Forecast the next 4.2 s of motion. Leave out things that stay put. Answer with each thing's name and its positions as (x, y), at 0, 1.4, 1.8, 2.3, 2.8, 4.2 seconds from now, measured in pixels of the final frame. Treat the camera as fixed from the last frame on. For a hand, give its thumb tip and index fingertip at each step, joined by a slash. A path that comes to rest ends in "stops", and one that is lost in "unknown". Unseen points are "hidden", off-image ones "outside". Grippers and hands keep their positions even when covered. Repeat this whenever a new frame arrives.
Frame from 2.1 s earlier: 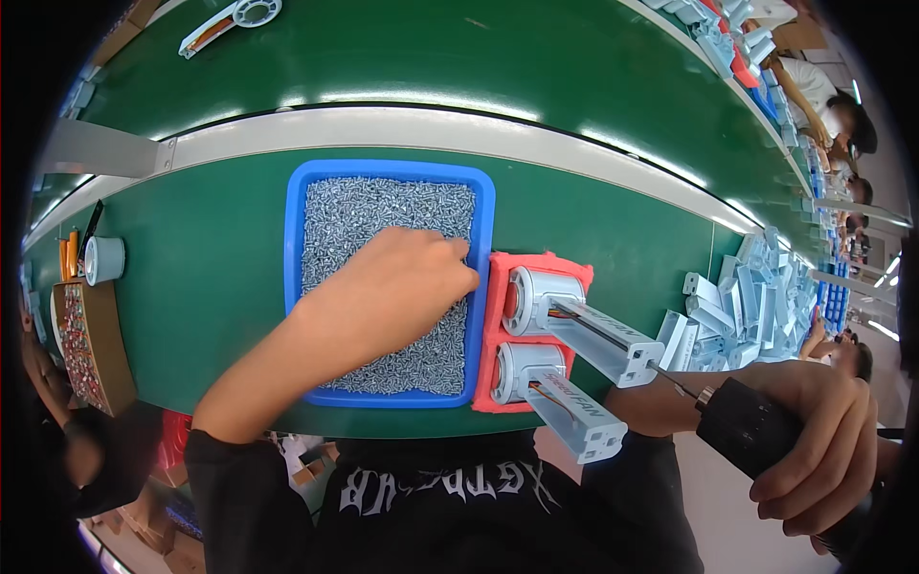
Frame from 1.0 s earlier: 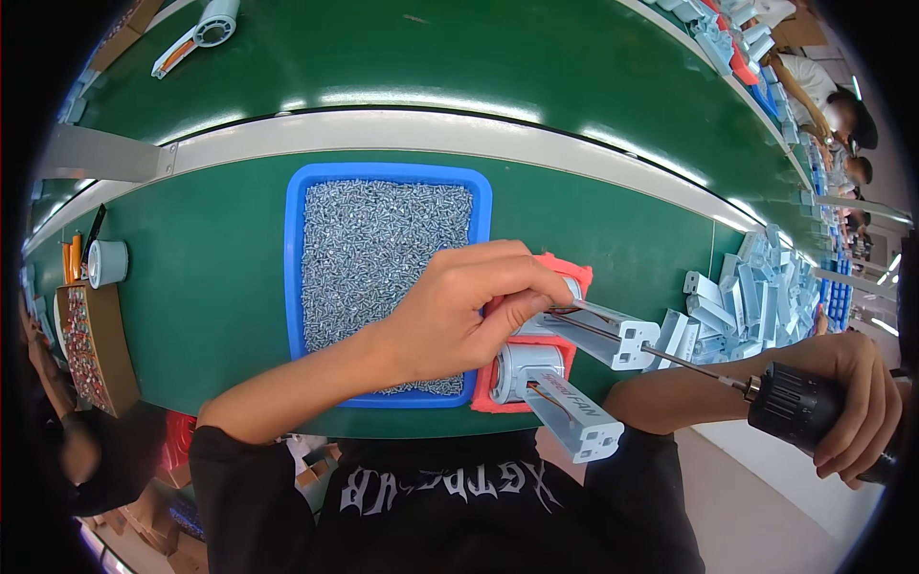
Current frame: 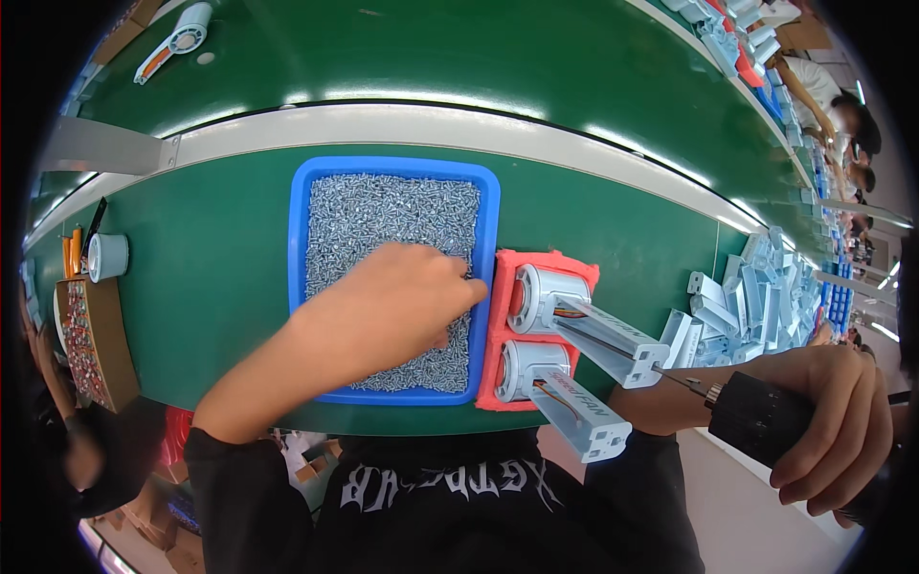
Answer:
black electric screwdriver: (783, 430) (810, 485) (796, 491) (770, 496) (768, 504) (738, 493)
light blue handheld fan assembly: (557, 395) (570, 394) (572, 401) (574, 402) (573, 402) (582, 396)
left hand: (443, 325)/(449, 304) (528, 379)/(537, 375) (530, 384)/(537, 380) (545, 396)/(545, 389) (555, 404)/(554, 394) (538, 385)/(542, 377)

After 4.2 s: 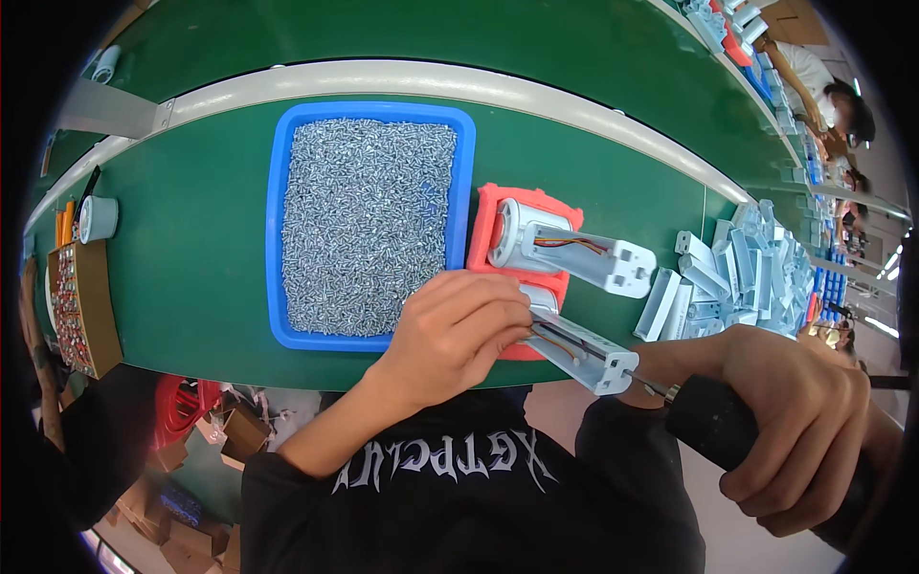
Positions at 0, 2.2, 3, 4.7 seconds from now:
black electric screwdriver: (747, 438) (745, 427) (775, 434) (836, 388)
light blue handheld fan assembly: (566, 342) (551, 333) (555, 340) (543, 344)
left hand: (518, 332)/(521, 320) (446, 313)/(459, 305) (523, 350)/(528, 332) (508, 334)/(534, 304)

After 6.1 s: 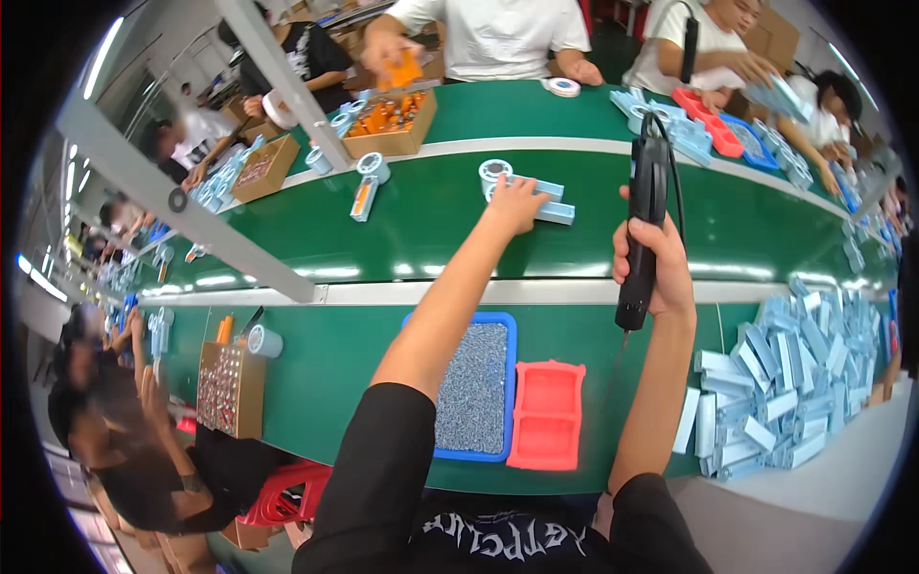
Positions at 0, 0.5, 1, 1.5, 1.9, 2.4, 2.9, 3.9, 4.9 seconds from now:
black electric screwdriver: (645, 230) (630, 259) (600, 256) (616, 253) (615, 251) (609, 259) (596, 275) (576, 278) (554, 292)
light blue handheld fan assembly: (528, 185) (486, 178) stops
light blue handheld fan assembly: (534, 208) (490, 203) stops
left hand: (520, 219)/(545, 197) outside (648, 562)/(692, 544) outside outside/(742, 569) (599, 566)/(611, 558) (591, 573)/outside (592, 562)/(600, 570) (586, 573)/outside
right hand: (635, 217)/(621, 190) (643, 237)/(611, 218) (611, 230)/(585, 220) (632, 233)/(607, 219) (629, 226)/(606, 214) (622, 233)/(596, 224) (615, 254)/(581, 254) (578, 269)/(574, 244) (553, 283)/(541, 252)

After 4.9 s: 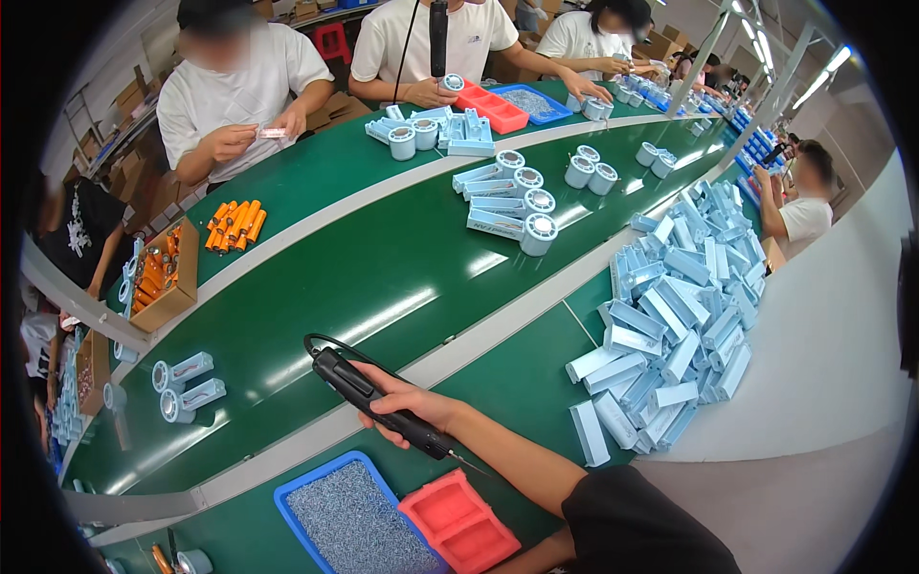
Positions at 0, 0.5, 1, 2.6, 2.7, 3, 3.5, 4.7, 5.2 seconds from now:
black electric screwdriver: (381, 405) (381, 404) hidden hidden hidden (385, 403) (403, 426) (400, 437) (365, 414)
bunch of three blue fan heads: (589, 171) (589, 171) (589, 171) (589, 171) (589, 171) (589, 171) (589, 171) (531, 203) (344, 204)
left hand: (605, 571)/(618, 569) (604, 569)/(617, 566) (604, 566)/(617, 561) (576, 568)/(590, 556) (575, 568)/(589, 556) (562, 572)/(576, 558) (502, 440)/(514, 382) (509, 244)/(509, 202) (320, 294)/(320, 204)

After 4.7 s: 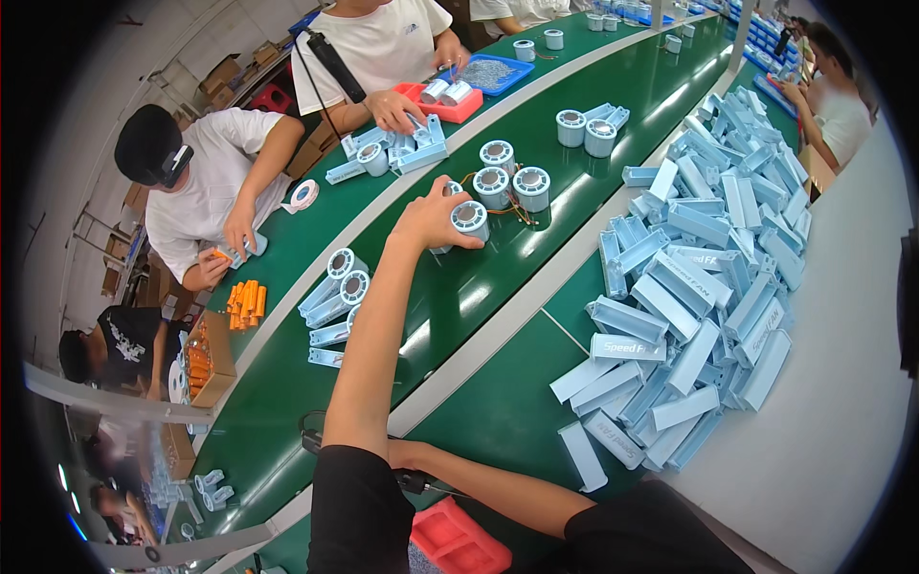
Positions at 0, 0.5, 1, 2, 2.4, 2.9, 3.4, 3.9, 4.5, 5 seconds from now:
black electric screwdriver: (395, 471) (359, 457) (357, 460) (377, 465) (330, 484) (322, 482) (392, 500) (355, 487) (352, 435) (443, 449)
bunch of three blue fan heads: (457, 218) (230, 344) (296, 573) outside stops
round light blue fan head: (491, 187) (491, 187) (491, 187) (491, 187) (491, 187) (404, 267) (396, 279) (297, 312) outside outside
left hand: (475, 253)/(468, 203) (273, 386)/(245, 321) outside/(285, 565) (338, 443)/(313, 393) (475, 268)/(456, 197) (456, 278)/(446, 219) (423, 298)/(429, 241) (331, 328)/(330, 268) outside outside
right hand: (337, 473)/(329, 454) (344, 457)/(330, 426) (347, 450)/(336, 422) (337, 466)/(328, 437) (345, 499)/(314, 467) (354, 508)/(313, 469) (348, 513)/(335, 495) (353, 504)/(314, 457) (363, 412)/(350, 373) (466, 438)/(439, 390)

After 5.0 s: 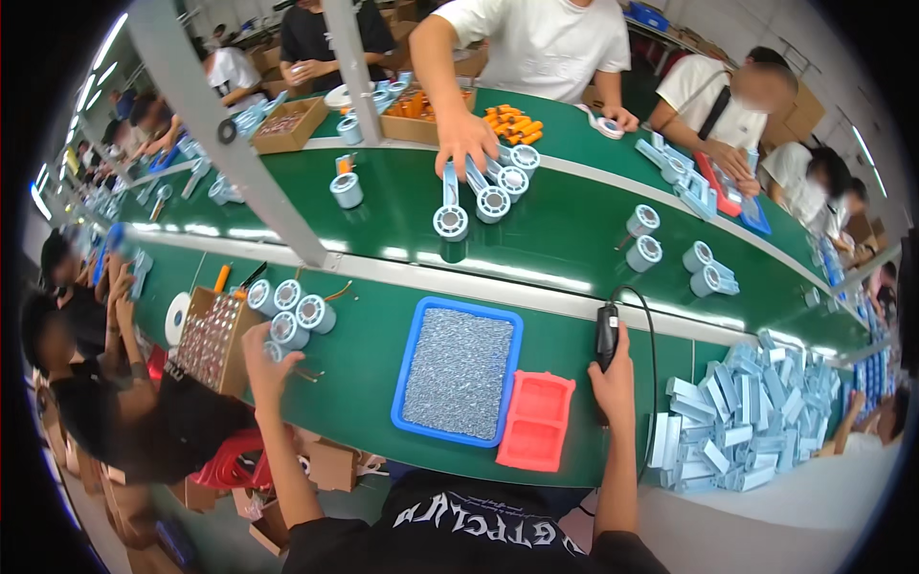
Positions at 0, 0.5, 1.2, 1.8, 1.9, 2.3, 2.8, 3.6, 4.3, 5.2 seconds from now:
round light blue fan head: (642, 221) (642, 221) (607, 219) (537, 398) (534, 398) (538, 403) (537, 377) (544, 372) (544, 372) (536, 380)
round light blue fan head: (643, 253) (643, 253) (627, 373) (525, 445) (529, 444) (524, 445) (535, 419) stops
light blue plastic handle shell: (659, 441) (659, 441) (659, 441) (659, 441) (659, 441) (659, 441) (657, 433) (679, 400) (590, 390) (560, 391)
left hand: (292, 353)/(263, 326) (331, 271)/(327, 259) (599, 226)/(620, 206) (533, 417)/(540, 382) (528, 415)/(537, 380) (530, 419)/(542, 390) (533, 395)/(543, 369) (539, 382)/(545, 376) (541, 384)/(549, 374) (526, 394)/(537, 361)
right hand: (596, 363)/(622, 319) (634, 281)/(656, 257) (610, 383)/(654, 350) (519, 470)/(528, 431) (528, 471)/(535, 431) (526, 467)/(519, 436) (652, 434)/(663, 415) (674, 394)/(683, 382) (585, 415)/(612, 368) (555, 394)/(555, 368)

